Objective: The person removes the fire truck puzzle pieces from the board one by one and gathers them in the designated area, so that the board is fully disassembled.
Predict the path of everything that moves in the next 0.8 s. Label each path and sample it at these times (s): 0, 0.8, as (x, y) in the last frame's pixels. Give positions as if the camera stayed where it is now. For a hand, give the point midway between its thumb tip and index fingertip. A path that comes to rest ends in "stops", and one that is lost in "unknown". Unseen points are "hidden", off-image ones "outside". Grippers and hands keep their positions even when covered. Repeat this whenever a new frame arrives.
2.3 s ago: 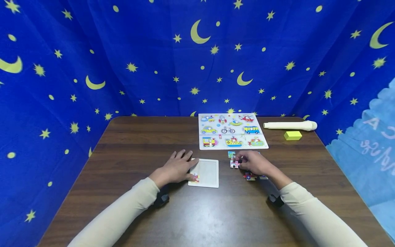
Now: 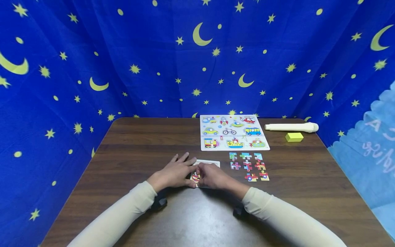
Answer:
red and cream corner jigsaw piece: (196, 177) (238, 176)
right hand: (198, 181) (238, 179)

